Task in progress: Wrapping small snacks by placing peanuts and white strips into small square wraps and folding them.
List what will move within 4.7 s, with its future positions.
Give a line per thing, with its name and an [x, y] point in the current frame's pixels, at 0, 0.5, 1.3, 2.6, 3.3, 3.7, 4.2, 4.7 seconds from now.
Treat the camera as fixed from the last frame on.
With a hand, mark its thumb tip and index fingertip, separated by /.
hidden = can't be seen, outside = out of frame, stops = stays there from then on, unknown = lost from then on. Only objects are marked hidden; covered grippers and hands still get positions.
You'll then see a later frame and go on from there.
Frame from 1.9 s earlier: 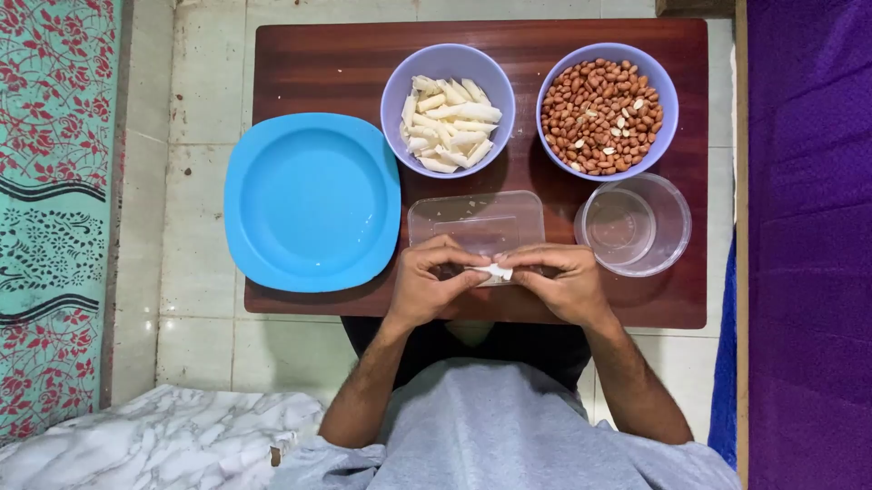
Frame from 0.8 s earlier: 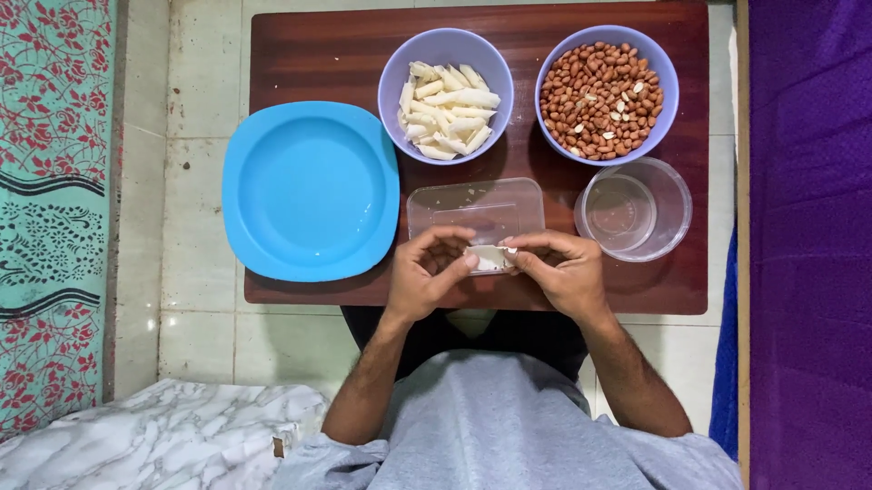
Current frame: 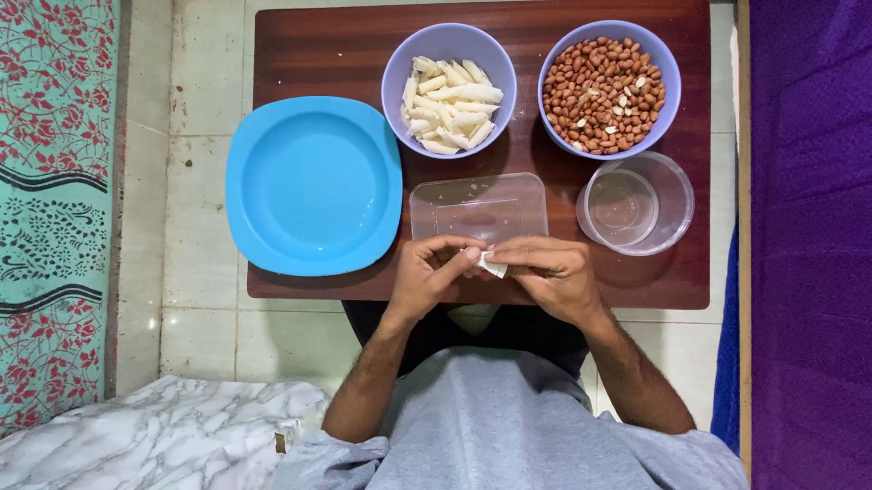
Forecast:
small white wrap: [492, 264] [491, 263] [480, 235] [486, 246] [486, 251] [483, 251] [486, 252] [483, 237]
left hand: [480, 249]/[484, 241] [489, 257]/[488, 236] [476, 245]/[475, 229] [485, 258]/[483, 234] [492, 267]/[483, 226] [491, 268]/[479, 222] [479, 246]/[465, 213] [472, 243]/[472, 231]
right hand: [493, 260]/[488, 259] [506, 256]/[496, 254] [513, 252]/[513, 239] [501, 255]/[500, 252] [502, 260]/[515, 229] [502, 253]/[508, 227] [499, 248]/[497, 243] [496, 235]/[498, 224]

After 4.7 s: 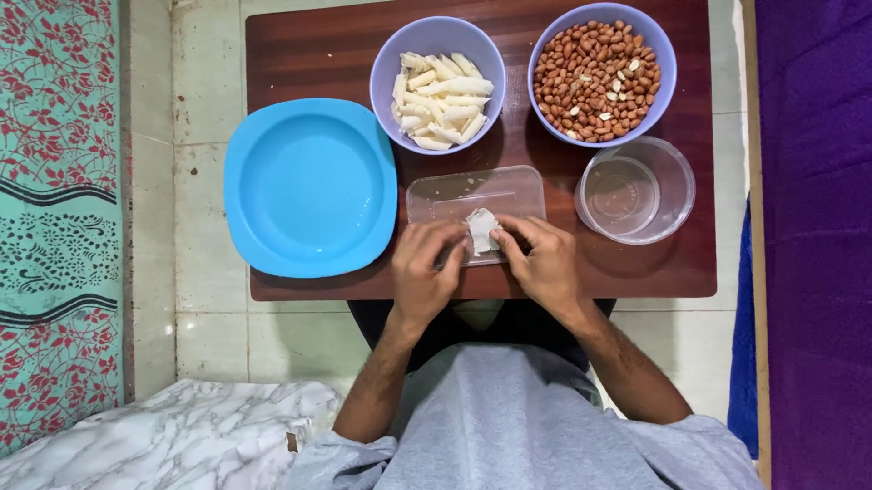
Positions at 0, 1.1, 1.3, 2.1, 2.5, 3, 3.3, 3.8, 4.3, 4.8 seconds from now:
left hand: [468, 238]/[467, 226] [479, 243]/[481, 227] [480, 242]/[481, 225] [488, 242]/[485, 224] [495, 243]/[492, 229] [585, 163]/[583, 146] [592, 104]/[593, 78] [575, 114]/[589, 90] [581, 113]/[590, 92] [587, 111]/[596, 78]
right hand: [492, 230]/[493, 218] [493, 246]/[486, 229] [492, 247]/[486, 227] [498, 248]/[489, 232] [571, 215]/[562, 200] [636, 91]/[649, 107] [627, 97]/[630, 98] [626, 93]/[636, 89] [633, 82]/[644, 73] [616, 100]/[624, 91]

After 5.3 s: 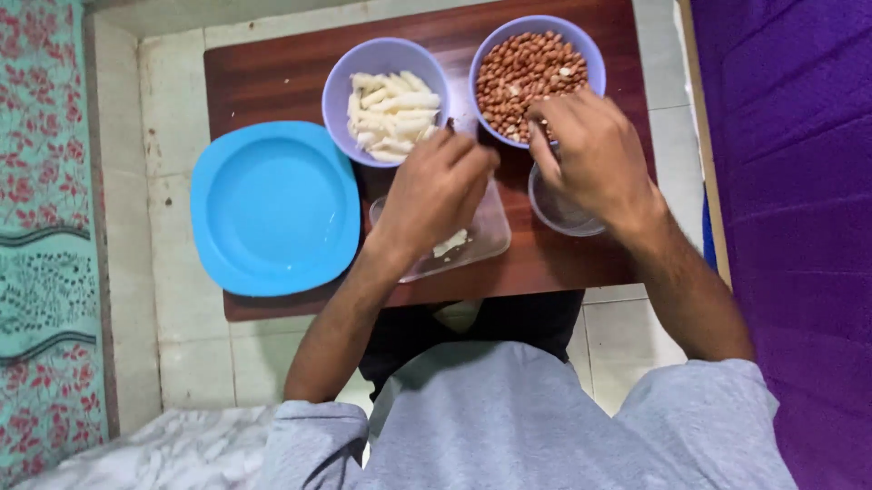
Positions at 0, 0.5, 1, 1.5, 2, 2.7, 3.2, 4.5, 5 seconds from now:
small white wrap: [450, 242] [450, 242] [434, 214] [426, 228] [431, 223] [437, 222] [435, 224] stops
clear rectangular plastic tray: [441, 230] [433, 225] [432, 228] [432, 249] [432, 244] [443, 233] stops
left hand: [490, 162]/[488, 164] [435, 250]/[438, 252] [426, 222]/[435, 215] [423, 238]/[427, 235] [454, 265]/[432, 228] [442, 244]/[440, 238] [438, 241]/[436, 230] [437, 249]/[432, 248] [438, 246]/[433, 245]
right hand: [532, 128]/[534, 118] [454, 247]/[445, 239] [454, 235]/[447, 231] [446, 229]/[440, 225] [447, 233]/[440, 228] [455, 225]/[449, 219] [451, 240]/[446, 235] [449, 243]/[447, 242] [446, 246]/[445, 242]

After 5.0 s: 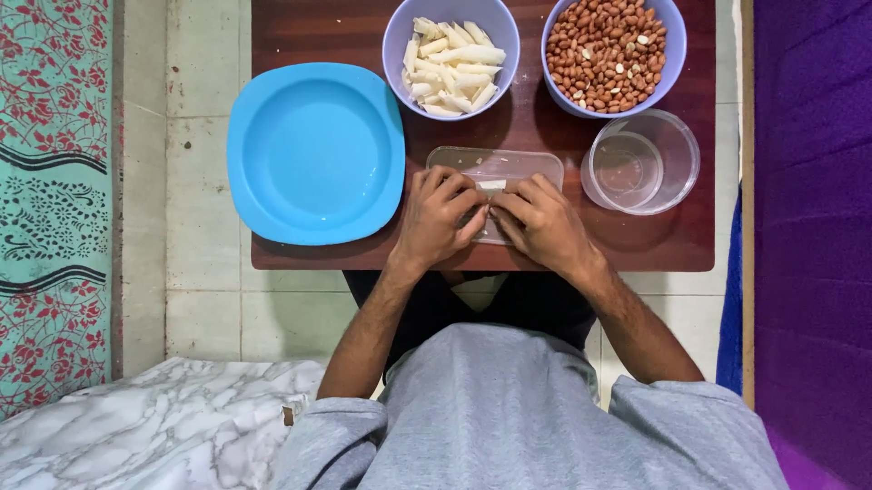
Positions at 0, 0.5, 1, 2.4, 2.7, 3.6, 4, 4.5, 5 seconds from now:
left hand: [486, 207]/[481, 205] [485, 209]/[482, 205] [487, 202]/[481, 199] [483, 200]/[485, 199] [482, 197]/[483, 195] [484, 195]/[479, 194] [487, 195]/[484, 192] [485, 195]/[482, 193] [486, 198]/[486, 187]

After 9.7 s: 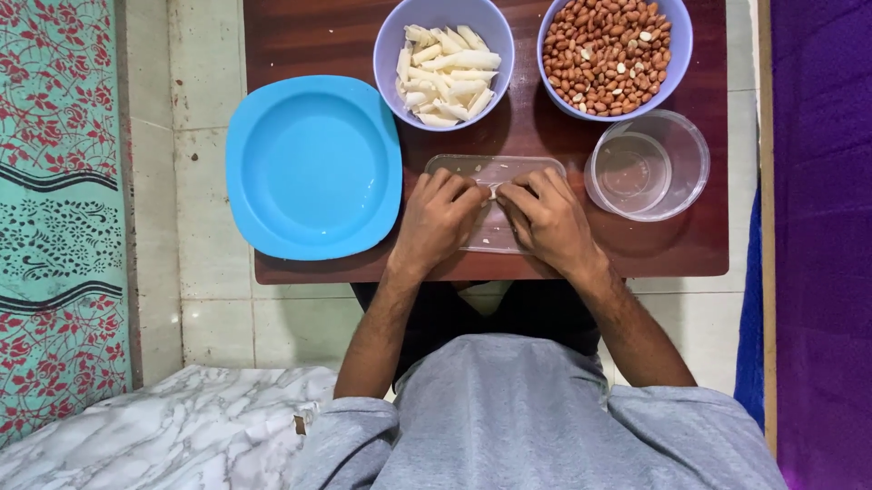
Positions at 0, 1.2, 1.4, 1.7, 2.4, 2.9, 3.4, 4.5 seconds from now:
left hand: [481, 198]/[484, 200] [488, 202]/[485, 202] [492, 204]/[484, 203] [490, 202]/[490, 200] [496, 178]/[489, 175] [499, 184]/[499, 175] [496, 185]/[498, 180] [495, 186]/[497, 184]
right hand: [502, 196]/[500, 192] [503, 199]/[502, 196] [499, 199]/[501, 194] [499, 200]/[508, 197] [502, 183]/[495, 173] [509, 177]/[503, 169] [505, 179]/[501, 172] [508, 185]/[503, 179]

